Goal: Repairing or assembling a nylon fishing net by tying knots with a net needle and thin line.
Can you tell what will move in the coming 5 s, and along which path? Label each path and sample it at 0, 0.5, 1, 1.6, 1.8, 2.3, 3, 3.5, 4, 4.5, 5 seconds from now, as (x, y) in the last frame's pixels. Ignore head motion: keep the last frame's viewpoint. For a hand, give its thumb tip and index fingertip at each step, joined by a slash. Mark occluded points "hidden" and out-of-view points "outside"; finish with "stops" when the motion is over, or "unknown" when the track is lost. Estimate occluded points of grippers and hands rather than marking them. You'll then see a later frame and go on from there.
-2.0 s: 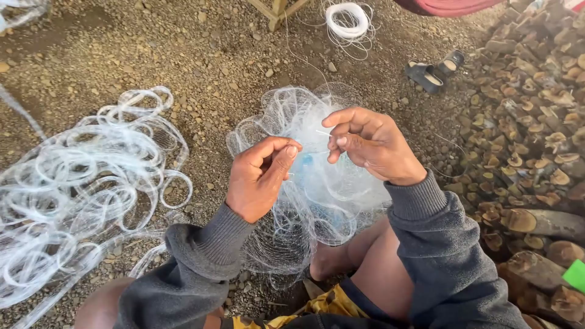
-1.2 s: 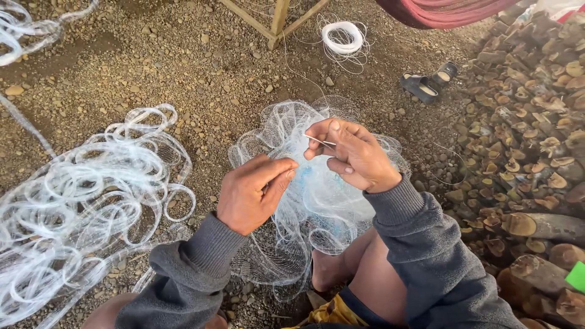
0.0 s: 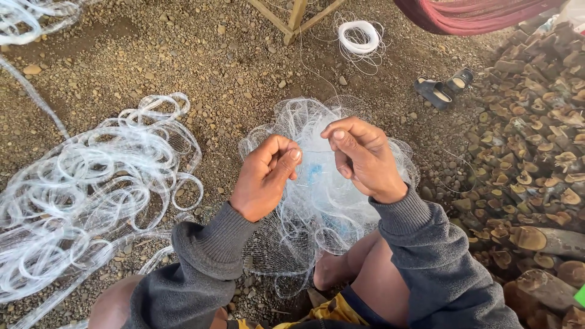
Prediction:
translucent nylon fishing net: (320, 183) (316, 186) (319, 190) (324, 184) (325, 185) (335, 190) (328, 182) (328, 183) (333, 188) (336, 187) (334, 173)
thin white threading line: (327, 137) (309, 152) (302, 151) (302, 148) (312, 156) (306, 157) (340, 140) (318, 154) (309, 168) (309, 161) (302, 158)
left hand: (294, 152)/(298, 160) (291, 150)/(293, 155) (290, 149)/(298, 153) (284, 147)/(293, 145) (298, 155)/(304, 155) (296, 150)/(302, 150) (304, 175)/(308, 177) (301, 168)/(305, 174) (295, 159)/(298, 164) (297, 160)/(302, 162) (287, 154)/(293, 157)
right hand: (336, 129)/(326, 135) (320, 155)/(313, 148) (314, 156)/(308, 151) (328, 134)/(323, 123) (322, 145)/(315, 123) (307, 162)/(305, 153) (332, 138)/(327, 139) (324, 153)/(321, 154) (318, 168)/(316, 171) (322, 160)/(316, 157) unknown

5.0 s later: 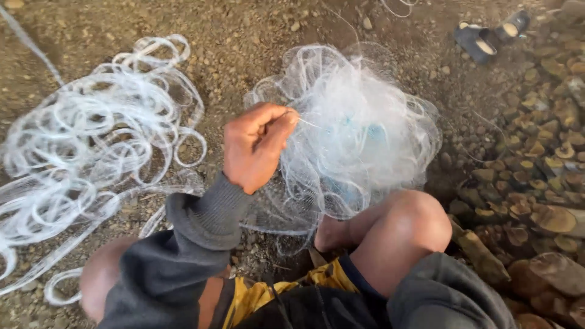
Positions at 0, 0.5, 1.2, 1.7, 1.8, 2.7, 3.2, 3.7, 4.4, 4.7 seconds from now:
translucent nylon fishing net: (343, 142) (336, 141) (325, 160) (332, 148) (330, 147) (329, 151) (331, 152) (340, 150) (343, 138) (353, 117)
thin white threading line: (306, 122) (301, 121) (307, 124) (332, 116) (337, 108) (317, 135) (318, 130) (315, 126) (316, 133) (326, 141)
left hand: (289, 115)/(296, 119) (285, 113)/(293, 122) (300, 121)/(298, 138) (306, 128)/(314, 133) (310, 134)/(316, 139) (299, 124)/(302, 132) (305, 128)/(304, 130) (309, 128)/(314, 121) (305, 139)/(310, 134) (318, 143)/(320, 138)

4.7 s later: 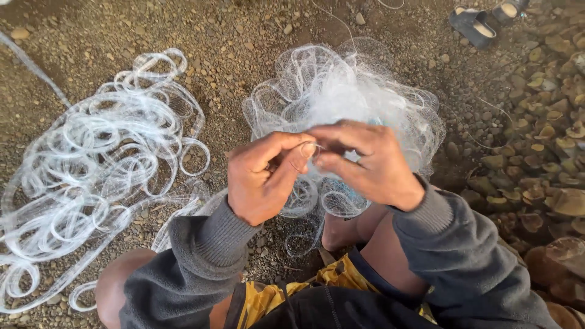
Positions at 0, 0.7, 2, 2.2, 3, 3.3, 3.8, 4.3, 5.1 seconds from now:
translucent nylon fishing net: (340, 119) (335, 127) (330, 144) (330, 143) (330, 145) (328, 145) (331, 146) (333, 152) (341, 137)
thin white threading line: (316, 144) (312, 140) (326, 120) (326, 121) (327, 127) (325, 127) (319, 125) (307, 137) (305, 140)
left hand: (308, 148)/(310, 142) (294, 135)/(300, 141) (303, 154)/(311, 135) (312, 158)/(316, 143) (304, 153)/(315, 154) (303, 148)/(311, 151) (298, 146)/(303, 146) (292, 135)/(298, 138) (296, 137)/(286, 124)
right hand: (314, 159)/(310, 135) (318, 149)/(315, 133) (334, 121)/(335, 122) (335, 122)/(334, 123) (337, 127)/(338, 128) (335, 126)/(334, 127) (341, 120)/(327, 124) (321, 140)/(317, 136) (313, 142)/(310, 139)

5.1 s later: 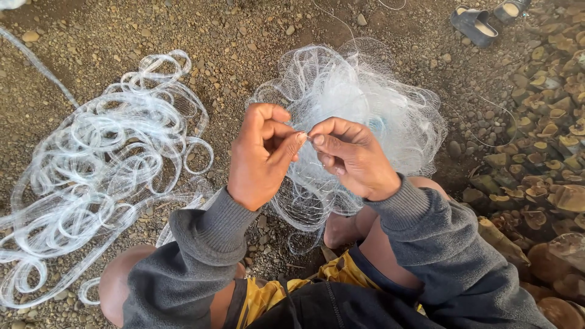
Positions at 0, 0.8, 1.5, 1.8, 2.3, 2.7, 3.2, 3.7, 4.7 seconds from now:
translucent nylon fishing net: (343, 133) (340, 141) (346, 133) (342, 135) (347, 128) (340, 139) (340, 144) (340, 144) (342, 154)
thin white threading line: (307, 136) (309, 130) (310, 139) (304, 132) (305, 136) (336, 120) (342, 126) (345, 114) (331, 122)
left hand: (298, 133)/(289, 120) (297, 135)/(306, 127) (284, 128)/(296, 124) (291, 134)/(301, 128) (293, 131)/(300, 125) (311, 154)/(317, 140) (308, 143)/(314, 147) (323, 156)/(321, 139) (295, 122)/(299, 132)
right hand: (316, 138)/(313, 135) (354, 108)/(353, 86) (334, 125)/(330, 142) (350, 116)/(346, 81) (312, 145)/(306, 148) (346, 113)/(338, 120) (356, 119)/(348, 124) (360, 113)/(349, 115) (342, 114)/(333, 122)

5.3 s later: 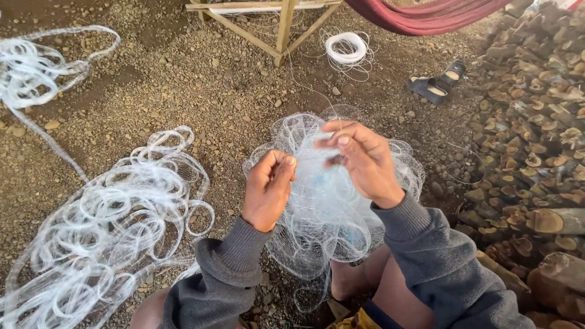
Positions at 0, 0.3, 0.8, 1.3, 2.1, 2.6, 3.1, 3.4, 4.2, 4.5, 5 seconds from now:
translucent nylon fishing net: (327, 194) (329, 195) (328, 193) (330, 191) (329, 190) (331, 192) (332, 192) (333, 196) (335, 196) (338, 193) (345, 184)
thin white threading line: (327, 142) (316, 155) (308, 171) (296, 161) (322, 151) (322, 155) (305, 167) (303, 172) (304, 178) (294, 167) (297, 172)
left hand: (288, 159)/(293, 172) (289, 158)/(294, 169) (282, 160)/(290, 171) (292, 168)/(298, 177) (308, 180)/(309, 174) (298, 170)/(301, 169) (290, 168)/(295, 169) (288, 168)/(292, 170) (294, 173)/(300, 173) (279, 167)/(285, 166) (292, 175)/(295, 176)
right hand: (338, 137)/(329, 146) (327, 147)/(321, 158) (314, 176)/(312, 169) (310, 164)/(304, 158) (328, 145)/(324, 149) (326, 150)/(323, 154) (317, 168)/(313, 171) (315, 175)/(312, 179) (310, 179)/(308, 183) (320, 176)/(316, 174) (298, 180)/(295, 165)

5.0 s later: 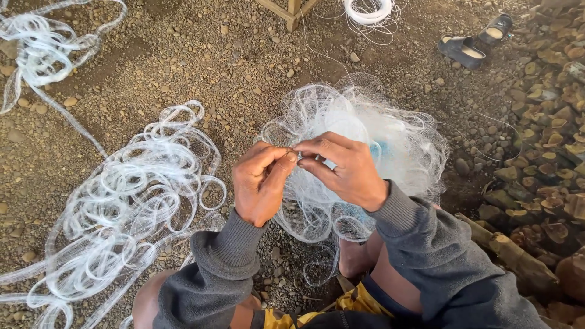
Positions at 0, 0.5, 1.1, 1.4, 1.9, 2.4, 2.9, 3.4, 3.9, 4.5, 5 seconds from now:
translucent nylon fishing net: (349, 164) (344, 168) (338, 170) (338, 173) (332, 171) (322, 169) stops
thin white threading line: (296, 152) (296, 152) (312, 141) (328, 139) (326, 134) (317, 125) (312, 121) (313, 124) (303, 141) (295, 141) (298, 130)
left hand: (291, 155)/(295, 155) (287, 156)/(294, 156) (286, 145)/(302, 142) (309, 165)/(315, 162) (292, 151)/(298, 150) (263, 144)/(274, 140) (280, 156)/(281, 148) (274, 143)/(279, 140) (269, 140)/(276, 143) (277, 143)/(283, 145) (283, 147)/(291, 145)
right hand: (297, 160)/(293, 144) (306, 154)/(300, 151) (318, 143)/(317, 147) (329, 136)/(329, 139) (330, 130)/(327, 133) (322, 126)/(320, 130) (317, 121)/(315, 126) (317, 126)/(316, 131) (310, 141)/(312, 141) (307, 142)/(301, 139) (305, 130)/(301, 127)

